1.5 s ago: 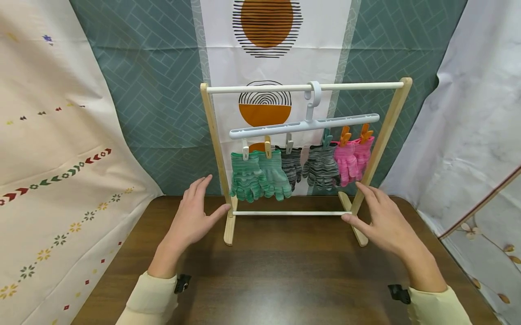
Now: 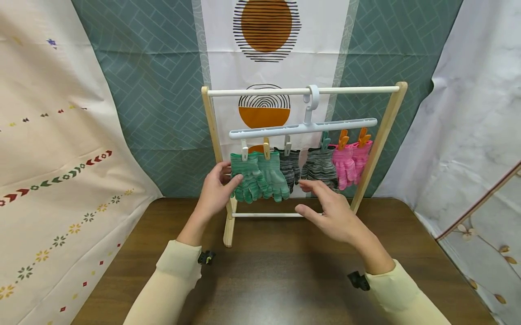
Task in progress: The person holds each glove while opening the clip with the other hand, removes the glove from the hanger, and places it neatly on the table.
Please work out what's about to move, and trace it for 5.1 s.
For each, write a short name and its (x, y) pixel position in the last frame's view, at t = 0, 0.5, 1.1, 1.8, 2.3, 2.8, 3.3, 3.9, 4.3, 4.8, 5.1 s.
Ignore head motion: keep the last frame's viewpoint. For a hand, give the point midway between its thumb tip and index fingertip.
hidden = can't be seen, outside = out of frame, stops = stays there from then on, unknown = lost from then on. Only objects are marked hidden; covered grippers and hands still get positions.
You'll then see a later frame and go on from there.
green knit glove: (245, 178) (246, 182) (245, 190) (247, 196) (247, 198) (245, 195) (243, 193) (240, 195) (232, 200) (216, 203) (208, 203)
left hand: (234, 169) (239, 174) (241, 176) (242, 180) (243, 182) (241, 182) (238, 181) (234, 183) (226, 188) (209, 191) (201, 191)
right hand: (295, 194) (278, 186) (263, 173) (246, 155) (244, 154) (240, 153) (239, 151) (238, 148) (238, 148) (235, 148) (232, 147)

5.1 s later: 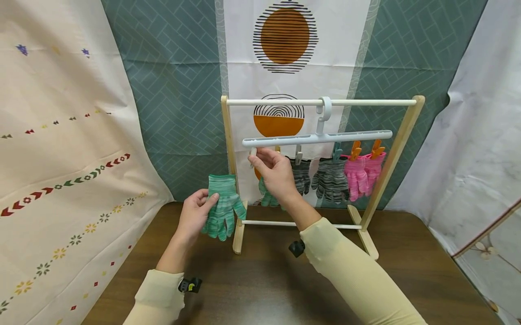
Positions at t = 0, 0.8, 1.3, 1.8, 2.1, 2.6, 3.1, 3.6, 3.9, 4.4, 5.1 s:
green knit glove: (222, 207) (212, 200) (211, 199) (208, 202) (207, 203) (196, 210) (189, 220) (186, 225) (186, 227) (188, 228) (187, 234)
left hand: (215, 195) (200, 191) (192, 191) (186, 191) (184, 194) (178, 199) (176, 209) (172, 214) (172, 216) (172, 218) (180, 210)
right hand: (248, 153) (252, 155) (258, 161) (265, 168) (270, 172) (274, 175) (279, 178) (287, 182) (292, 183) (293, 180) (289, 172)

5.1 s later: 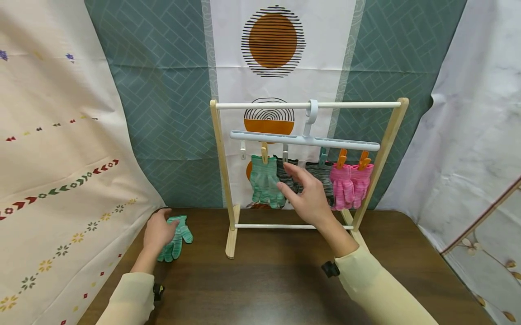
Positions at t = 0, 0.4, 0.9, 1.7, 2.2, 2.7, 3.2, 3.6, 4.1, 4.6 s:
green knit glove: (265, 181) (265, 181) (265, 181) (265, 181) (265, 181) (265, 181) (259, 193) (261, 201) (265, 206) (265, 207)
left hand: (171, 215) (182, 208) (195, 205) (207, 207) (212, 208) (222, 203) (230, 197) (240, 188) (255, 188) (255, 190)
right hand: (279, 175) (274, 171) (271, 169) (265, 158) (261, 153) stops

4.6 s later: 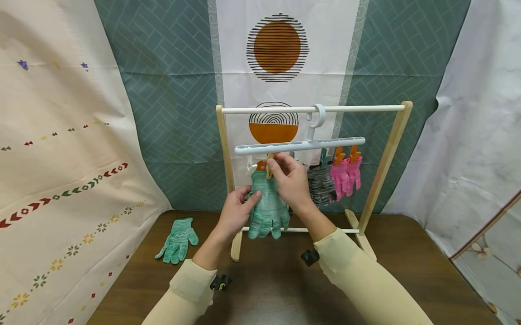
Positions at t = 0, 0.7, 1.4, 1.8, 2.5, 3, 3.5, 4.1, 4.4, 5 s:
green knit glove: (268, 205) (269, 205) (271, 203) (269, 207) (265, 212) (259, 216) (252, 219) (242, 220) (234, 222) (224, 222)
left hand: (260, 192) (259, 194) (260, 193) (260, 196) (256, 201) (249, 205) (241, 207) (230, 208) (223, 210) (210, 210)

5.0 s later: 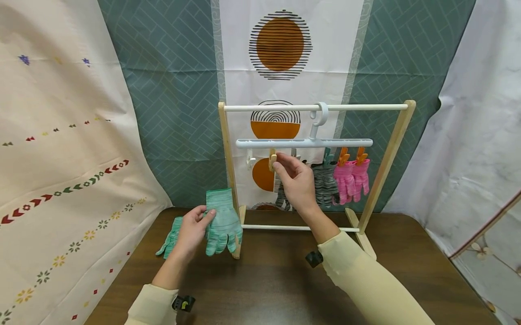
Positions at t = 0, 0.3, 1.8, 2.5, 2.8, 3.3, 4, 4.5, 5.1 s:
green knit glove: (222, 221) (234, 211) (235, 216) (231, 221) (231, 222) (231, 226) (234, 231) stops
left hand: (209, 209) (207, 209) (210, 211) (211, 215) (212, 217) (209, 219) (207, 222) (207, 219) (220, 216)
right hand: (273, 159) (274, 162) (296, 182) (307, 184) (309, 179) (306, 167) (297, 157) (293, 155) (292, 152)

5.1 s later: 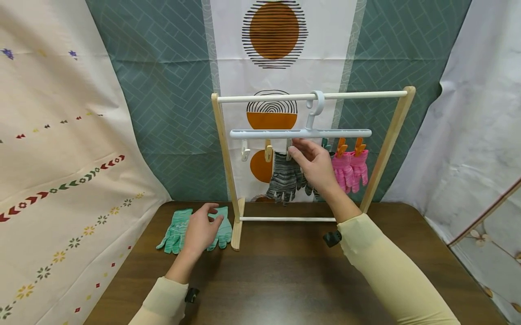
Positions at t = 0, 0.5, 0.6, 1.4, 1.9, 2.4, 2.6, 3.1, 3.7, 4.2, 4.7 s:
gray and black knit glove: (283, 179) (283, 183) (284, 183) (284, 188) (286, 189) (286, 191) (286, 191) (286, 192) (285, 195) (280, 200) (272, 206)
left hand: (218, 210) (229, 207) (232, 205) (265, 178) (276, 173) (281, 176) (281, 177) (279, 179) (277, 181) (274, 186) (266, 194)

